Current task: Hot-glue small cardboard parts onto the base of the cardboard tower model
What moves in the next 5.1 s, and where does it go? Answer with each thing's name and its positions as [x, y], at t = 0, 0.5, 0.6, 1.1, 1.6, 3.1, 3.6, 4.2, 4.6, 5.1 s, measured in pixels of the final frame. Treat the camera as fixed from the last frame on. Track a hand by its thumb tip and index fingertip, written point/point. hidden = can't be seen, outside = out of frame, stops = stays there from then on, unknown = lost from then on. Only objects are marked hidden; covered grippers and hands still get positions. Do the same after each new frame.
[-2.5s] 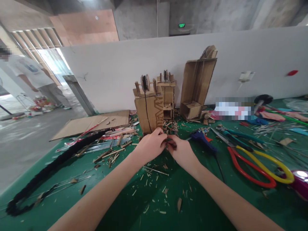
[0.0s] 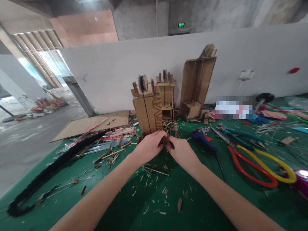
cardboard tower model with pulley and black string: [149, 112] [149, 113] [149, 113] [150, 113] [149, 113] [156, 112] stops
left hand: [161, 143]/[167, 141] [161, 144]/[168, 138] [161, 143]/[168, 138] [162, 144]/[164, 141] [160, 144]/[164, 141] [155, 144]/[160, 144] stops
right hand: [170, 144]/[167, 146] [169, 143]/[166, 146] [168, 143]/[166, 145] [169, 143]/[166, 146] [167, 142]/[165, 146] [163, 144]/[161, 148] [161, 147]/[160, 142] [160, 145]/[160, 143] stops

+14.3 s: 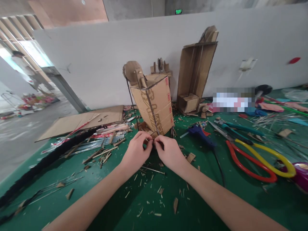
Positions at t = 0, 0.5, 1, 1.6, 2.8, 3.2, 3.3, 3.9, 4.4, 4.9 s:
cardboard tower model with pulley and black string: [153, 104] [152, 104] [156, 104] [154, 104] [157, 104] [157, 104] stops
right hand: [157, 143]/[154, 146] [156, 143]/[154, 146] [155, 141]/[154, 144] stops

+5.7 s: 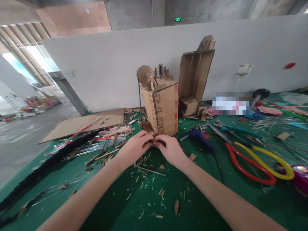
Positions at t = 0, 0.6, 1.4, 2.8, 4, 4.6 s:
cardboard tower model with pulley and black string: [161, 107] [155, 107] [157, 108] [157, 107] [153, 108] [153, 108]
left hand: [151, 142]/[154, 143] [149, 146]/[150, 146] stops

